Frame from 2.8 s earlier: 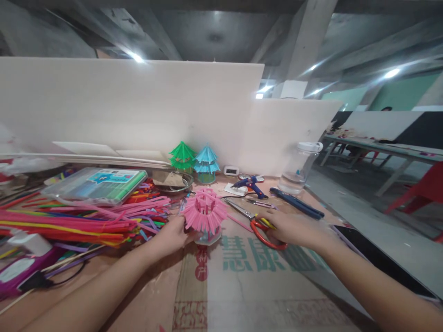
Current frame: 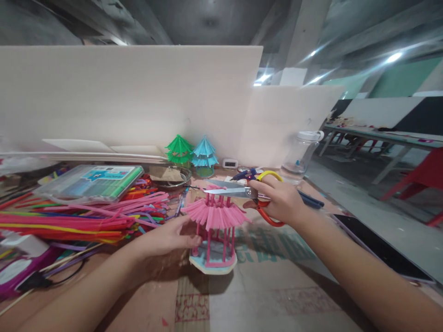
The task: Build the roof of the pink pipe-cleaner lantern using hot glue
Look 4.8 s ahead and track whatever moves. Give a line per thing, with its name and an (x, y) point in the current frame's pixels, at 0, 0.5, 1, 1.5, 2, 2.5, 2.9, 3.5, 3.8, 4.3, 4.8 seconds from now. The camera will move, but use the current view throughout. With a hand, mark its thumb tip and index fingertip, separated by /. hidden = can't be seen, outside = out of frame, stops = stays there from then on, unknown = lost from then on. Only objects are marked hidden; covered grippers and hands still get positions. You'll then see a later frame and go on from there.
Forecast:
pink pipe-cleaner lantern: (215, 231) (208, 213) (207, 213) (206, 211) (206, 211) (206, 216) (210, 218) (215, 219) (214, 218) (218, 214) (222, 212)
scissors with red and yellow handles: (253, 193) (260, 186) (254, 204) (258, 211) stops
left hand: (205, 241)/(216, 221) (208, 230)/(209, 217) (208, 232)/(207, 214) (184, 191)/(184, 185) (206, 175)/(206, 173) (207, 175)/(210, 185) (210, 176)/(214, 181) (217, 194)/(219, 191) (216, 195)/(218, 190) (215, 179)/(215, 182) (205, 174)/(203, 183)
right hand: (243, 201)/(246, 185) (250, 191)/(252, 185) (256, 206)/(248, 196) (244, 181)/(242, 189) (222, 176)/(217, 172) (217, 199)/(214, 200) (220, 198)/(222, 204) (224, 199)/(218, 204) (224, 200)/(219, 206) (229, 195)/(222, 200) (242, 181)/(237, 185)

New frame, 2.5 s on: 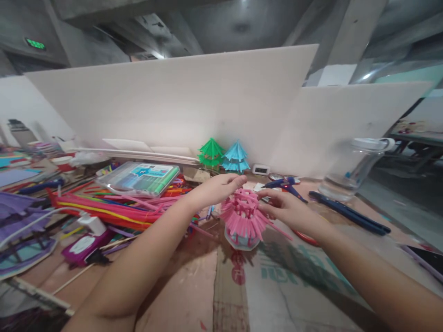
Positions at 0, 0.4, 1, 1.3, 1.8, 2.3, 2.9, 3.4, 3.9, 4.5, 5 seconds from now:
pink pipe-cleaner lantern: (244, 219) (249, 222) (257, 224) (257, 224) (257, 219) (262, 218) (262, 218) (263, 220) (262, 220) (261, 219) (264, 222)
left hand: (247, 177)/(246, 188) (250, 178)/(251, 184) (259, 198)/(258, 195) (257, 199)/(257, 194) (257, 182)/(252, 185) (246, 175)/(241, 185) (250, 179)/(247, 178) (260, 197)/(266, 198) (259, 196)/(264, 197) (261, 213)/(258, 181) (266, 223)/(271, 204)
right hand: (256, 203)/(250, 203) (259, 203)/(259, 208) (264, 204)/(256, 209) (264, 205)/(258, 210) (269, 200)/(259, 205) (286, 187)/(277, 191) (286, 195)/(270, 197) (282, 198)/(263, 197) (281, 199)/(263, 199) (274, 191)/(282, 205) (282, 210)/(284, 216)

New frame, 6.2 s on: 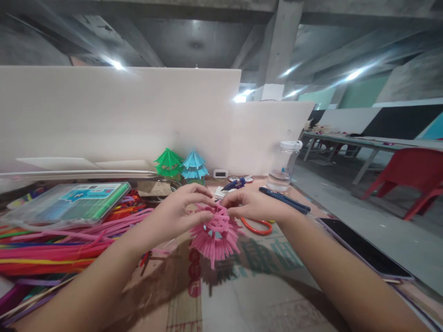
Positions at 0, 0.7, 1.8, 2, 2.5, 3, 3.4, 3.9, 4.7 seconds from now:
pink pipe-cleaner lantern: (214, 232) (212, 233) (196, 215) (189, 205) (215, 222) (215, 223) (213, 223) (213, 223) (219, 222)
single pink pipe cleaner: (240, 235) (240, 235) (240, 235) (221, 219) (249, 151) (267, 200) (245, 211) stops
blue hot glue gun: (235, 184) (235, 184) (235, 184) (235, 184) (235, 184) (235, 184) (235, 184) (235, 184) (247, 172)
left hand: (214, 213)/(217, 210) (201, 192)/(196, 195) (194, 202)/(195, 180) (184, 192)/(183, 173) (213, 213)/(212, 189) (206, 206)/(205, 187) (191, 190)/(179, 202) (192, 208)/(200, 194) (210, 216)/(213, 214)
right hand: (227, 216)/(222, 220) (222, 215)/(219, 220) (229, 221)/(231, 221) (220, 223)/(225, 223) (249, 169)/(241, 168) (241, 176)/(241, 187) (247, 181)/(245, 188) (248, 191)/(249, 188) (241, 181)/(241, 185)

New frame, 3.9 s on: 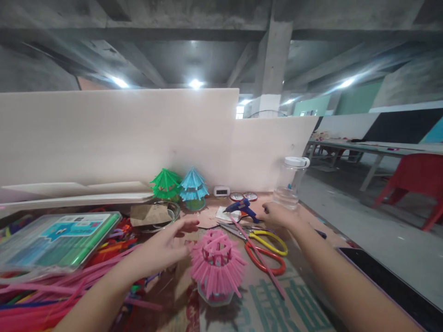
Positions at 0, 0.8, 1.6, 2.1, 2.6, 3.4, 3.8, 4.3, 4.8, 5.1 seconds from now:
pink pipe-cleaner lantern: (217, 267) (224, 266) (210, 248) (212, 251) stops
blue hot glue gun: (242, 207) (253, 196) (277, 185) (257, 207) (249, 216) stops
left hand: (192, 248)/(200, 226) (214, 256)/(217, 253) (202, 243)/(205, 238) (204, 245)/(208, 241) (206, 247)/(210, 239) stops
right hand: (255, 214)/(255, 209) (247, 204)/(246, 208) (269, 190)/(265, 199) (249, 220)/(248, 222) (240, 227)/(226, 216) (241, 233)/(229, 217) (240, 232)/(231, 219) (238, 231)/(231, 222) (240, 231)/(233, 225) (239, 231)/(228, 219)

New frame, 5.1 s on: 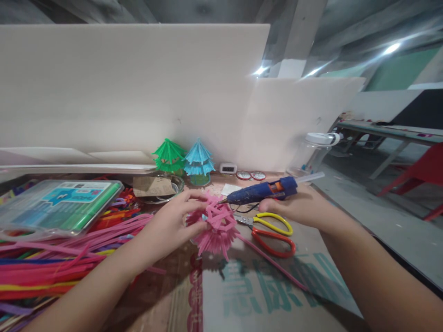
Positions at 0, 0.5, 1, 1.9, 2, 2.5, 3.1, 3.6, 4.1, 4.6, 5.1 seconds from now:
pink pipe-cleaner lantern: (217, 229) (211, 222) (210, 221) (210, 222) (210, 222) (210, 222) (210, 222) (210, 223) (210, 223) (211, 223) (218, 227)
blue hot glue gun: (263, 192) (265, 192) (261, 196) (261, 195) (261, 195) (263, 195) (264, 195) (263, 195) (262, 196) (261, 193) (263, 175)
left hand: (211, 220)/(216, 215) (204, 214)/(207, 211) (204, 215)/(204, 212) (204, 215)/(206, 212) (204, 216)/(207, 213) (204, 215)/(205, 212) (204, 215)/(205, 213) (203, 215)/(205, 210) (204, 215)/(205, 211) (204, 215)/(206, 214) (208, 215)/(209, 211)
right hand: (248, 208)/(235, 194) (255, 207)/(234, 192) (251, 205)/(247, 199) (248, 208)/(251, 201) (248, 209)/(247, 202) (250, 209)/(244, 202) (252, 208)/(244, 202) (250, 210)/(253, 198) (248, 212)/(250, 206) (248, 209)/(243, 200) (252, 182)/(253, 186)

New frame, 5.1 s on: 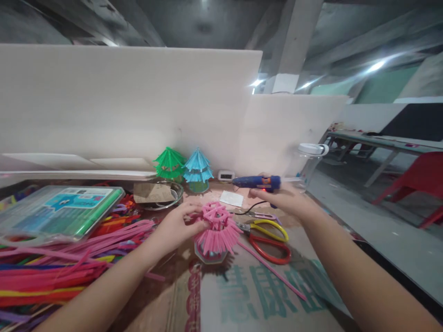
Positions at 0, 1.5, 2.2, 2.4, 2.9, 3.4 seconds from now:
pink pipe-cleaner lantern: (217, 232) (219, 241) stops
single pink pipe cleaner: (269, 268) hidden (234, 209) (239, 209) (228, 206) (223, 214)
blue hot glue gun: (259, 183) (241, 193) stops
left hand: (208, 221)/(208, 217) (216, 234)/(210, 231) (197, 200)/(202, 206) (204, 208)/(203, 215) (206, 197)/(205, 206) (210, 211)/(208, 218)
right hand: (249, 189)/(250, 193) (248, 232)/(247, 235) (248, 211)/(245, 216) (247, 213)/(244, 217) (233, 206)/(229, 210) (240, 225)/(227, 225)

